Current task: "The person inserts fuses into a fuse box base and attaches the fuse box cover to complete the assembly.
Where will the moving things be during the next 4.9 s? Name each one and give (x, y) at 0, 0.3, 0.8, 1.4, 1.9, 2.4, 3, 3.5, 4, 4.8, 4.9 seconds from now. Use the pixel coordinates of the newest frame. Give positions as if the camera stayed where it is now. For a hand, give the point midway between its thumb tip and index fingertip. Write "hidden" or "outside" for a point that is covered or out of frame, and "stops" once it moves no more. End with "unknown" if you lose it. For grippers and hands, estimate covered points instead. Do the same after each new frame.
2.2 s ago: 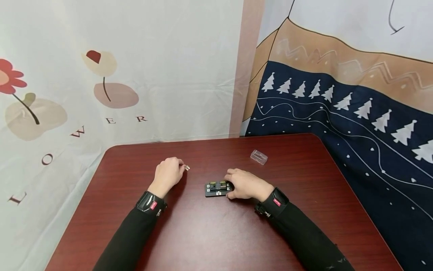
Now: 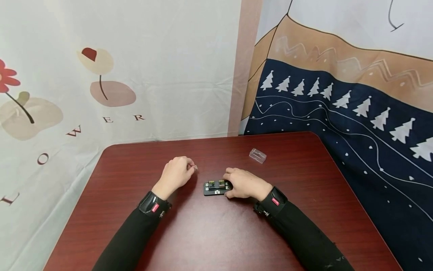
small metallic fuse: (196, 167) (202, 170) (210, 180) hidden hidden hidden hidden hidden hidden hidden hidden
left hand: (195, 169) (202, 172) (209, 180) (212, 186) (210, 187) stops

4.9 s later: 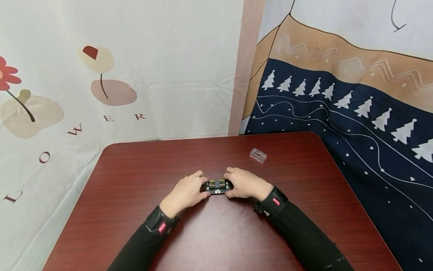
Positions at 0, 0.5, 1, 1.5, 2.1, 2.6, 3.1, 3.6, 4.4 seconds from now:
clear plastic fuse box cover: (258, 156) (258, 156) (258, 155) (257, 154) (257, 155) (250, 156) (233, 167) (221, 178) (216, 182)
right hand: (226, 190) (228, 185) (244, 158) (261, 151) (261, 156) (254, 157) (236, 168) (225, 180) (219, 183)

